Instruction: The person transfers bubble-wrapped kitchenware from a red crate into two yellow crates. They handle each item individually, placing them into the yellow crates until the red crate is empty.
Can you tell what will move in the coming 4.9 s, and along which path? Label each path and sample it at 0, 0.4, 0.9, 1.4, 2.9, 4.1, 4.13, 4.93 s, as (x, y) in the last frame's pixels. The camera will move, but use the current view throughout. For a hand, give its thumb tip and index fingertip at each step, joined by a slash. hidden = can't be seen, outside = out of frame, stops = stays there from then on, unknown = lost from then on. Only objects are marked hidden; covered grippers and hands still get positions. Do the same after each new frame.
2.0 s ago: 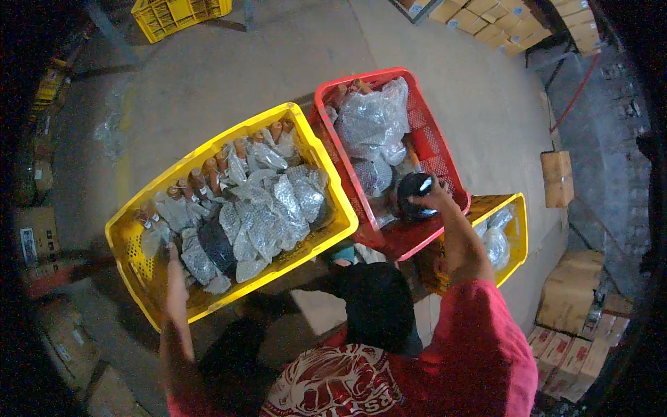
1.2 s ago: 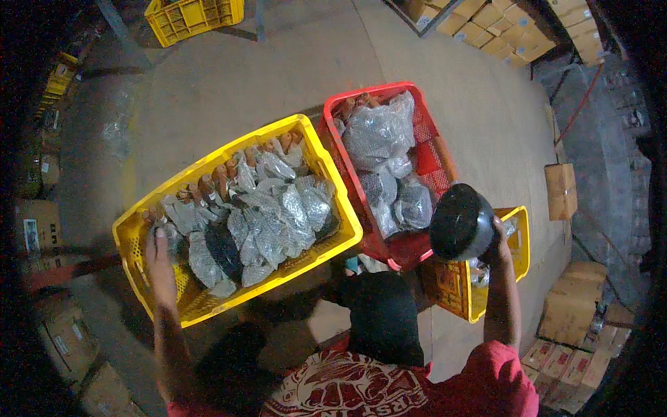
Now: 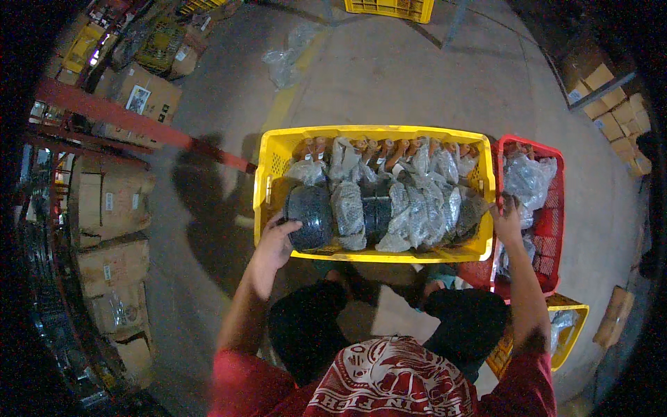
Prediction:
black saucepan with wooden handle: (308, 217) (326, 218) (323, 205) (324, 206) (334, 214) stops
bubble-wrapped pan: (529, 179) (529, 179) (529, 179) (529, 179) (575, 202) (309, 213) (309, 214) (319, 216)
left hand: (300, 224)/(302, 209) (326, 232)/(327, 220) (335, 223)/(335, 219) (307, 214)/(307, 203) (464, 291)/(487, 230) (300, 184)/(297, 192) (302, 185)/(299, 193) (322, 184)/(315, 192)
right hand: (492, 203)/(504, 194) (484, 202)/(501, 189) (481, 199)/(488, 196) (493, 259)/(493, 262) (574, 224)/(559, 194) (475, 207)/(499, 184) stops

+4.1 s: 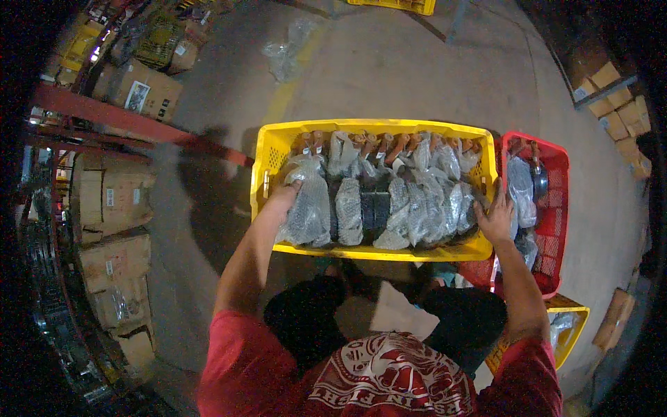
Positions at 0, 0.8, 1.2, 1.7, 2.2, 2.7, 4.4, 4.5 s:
bubble-wrapped saucepan: (524, 253) (524, 253) (524, 253) (524, 253) (524, 253) (518, 254) (569, 250) (572, 240)
left hand: (300, 180)/(298, 187) (321, 178)/(315, 186) (307, 147)/(295, 138) (298, 148)/(291, 141) (285, 178)/(281, 166) (263, 230)/(261, 218) (395, 251)/(399, 225) (448, 287)/(460, 248)
right hand: (477, 204)/(502, 181) (482, 202)/(502, 180) (482, 201)/(502, 181) (482, 201)/(501, 181) (495, 205)/(512, 197) (522, 261)/(511, 257) (560, 283)/(558, 268) (561, 285)/(558, 261)

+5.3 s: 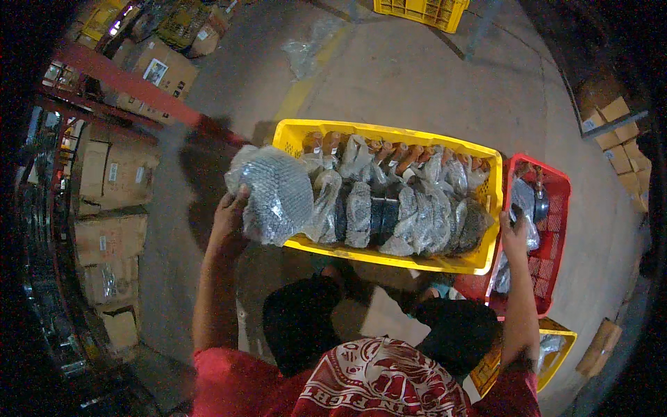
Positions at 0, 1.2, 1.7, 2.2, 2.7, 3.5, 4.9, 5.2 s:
bubble-wrapped saucepan: (273, 194) (311, 198) stops
black saucepan with wooden handle: (541, 203) (541, 203) (541, 203) (544, 203) (550, 209) (279, 153) (293, 203) (294, 206)
left hand: (244, 185)/(251, 186) (298, 186)/(289, 184) (274, 190)/(266, 181) (282, 183)/(282, 170) (269, 176)/(264, 170) (177, 101)/(218, 101) (296, 203)/(276, 191) (290, 196)/(288, 202)
right hand: (500, 213)/(508, 204) (480, 215)/(494, 215) (508, 278)/(512, 286) (527, 177)/(540, 168) (558, 229)/(562, 226) (459, 244)/(448, 213) (495, 221)/(513, 203) (493, 215)/(507, 208)

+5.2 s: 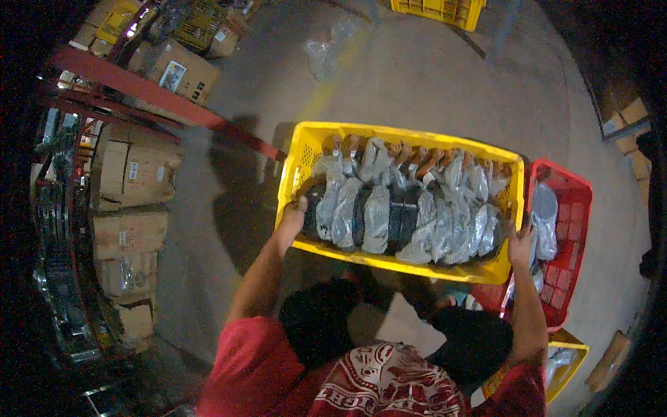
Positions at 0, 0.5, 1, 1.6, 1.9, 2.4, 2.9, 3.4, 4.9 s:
black saucepan with wooden handle: (312, 208) (319, 206) (310, 197) (295, 194) (300, 196) (301, 198) (307, 200) hidden hidden
bubble-wrapped saucepan: (544, 206) (544, 206) (544, 206) (544, 206) (543, 207) (535, 212) (576, 220) (518, 175) (281, 204)
left hand: (308, 198)/(307, 204) (318, 196)/(318, 200) (309, 198)/(308, 198) (302, 209)/(294, 201) (295, 203)/(296, 200) (294, 199)/(298, 200) (305, 200)/(298, 196) (329, 135)/(385, 145) (286, 216)/(262, 185)
right hand: (514, 223)/(528, 215) (513, 225)/(525, 217) (532, 243)/(536, 248) (529, 182)/(534, 176) (538, 227)/(552, 227) (531, 247)/(544, 247) (567, 263)/(567, 257) (489, 272)/(485, 247) (324, 215)/(319, 196)

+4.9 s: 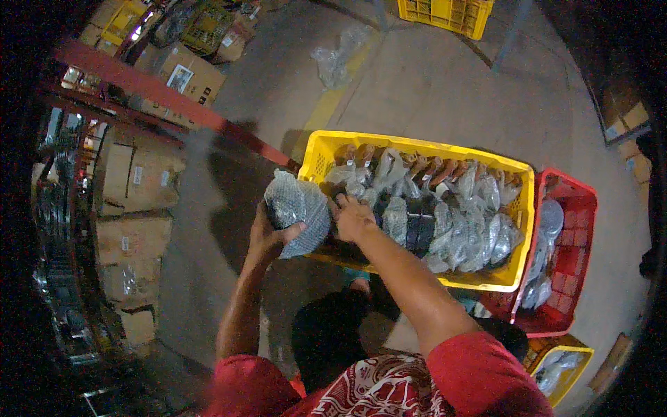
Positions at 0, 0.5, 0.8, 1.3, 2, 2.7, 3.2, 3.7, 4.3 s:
bubble-wrapped saucepan: (298, 214) (302, 213) (309, 211) (311, 210) (319, 201) (309, 202) (314, 208) (319, 201) (315, 215)
large bubble-wrapped pan with wooden handle: (532, 206) (532, 206) (532, 206) (532, 206) (532, 206) (532, 206) (535, 216) (598, 241) (479, 249)
left hand: (303, 226)/(276, 194) (302, 220)/(277, 197) (319, 220)/(293, 196) (321, 233)/(288, 201) (343, 220)/(332, 191) (316, 235)/(303, 215) (325, 240)/(315, 219) (329, 231)/(318, 211) (418, 260)/(422, 208)
right hand: (337, 224)/(333, 206) (342, 232)/(332, 199) (344, 235)/(338, 197) (342, 240)/(337, 201) (406, 258)/(399, 234) (523, 274)/(527, 279) (535, 184)/(540, 181) (622, 266)/(618, 259) (562, 262)/(553, 232)

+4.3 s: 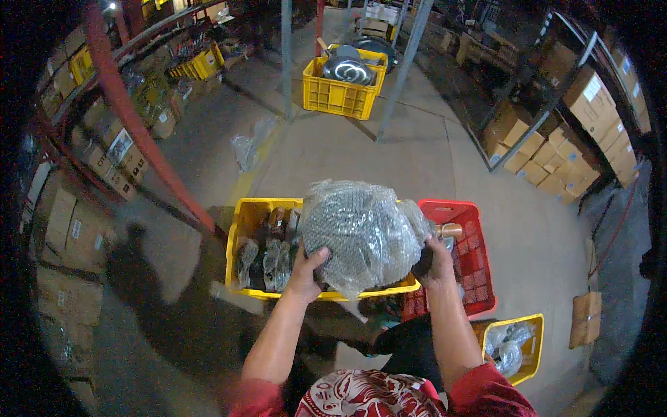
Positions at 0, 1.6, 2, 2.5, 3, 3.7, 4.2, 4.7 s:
large bubble-wrapped pan with wooden handle: (360, 236) (351, 246) (400, 235) (412, 233) (405, 222) (398, 217) stops
left hand: (325, 252)/(322, 230) (343, 246)/(342, 239) (408, 240)/(404, 237) (423, 242)/(413, 244) (414, 211)/(412, 211) (389, 226)/(379, 220) (375, 292)/(365, 272) (349, 304)/(343, 284)
right hand: (426, 233)/(417, 224) (368, 252)/(370, 242) (399, 244)/(411, 228) (440, 252)/(443, 244) (402, 203)/(411, 194) (391, 195)/(398, 190) (415, 172)/(426, 168) (426, 313)/(433, 314)

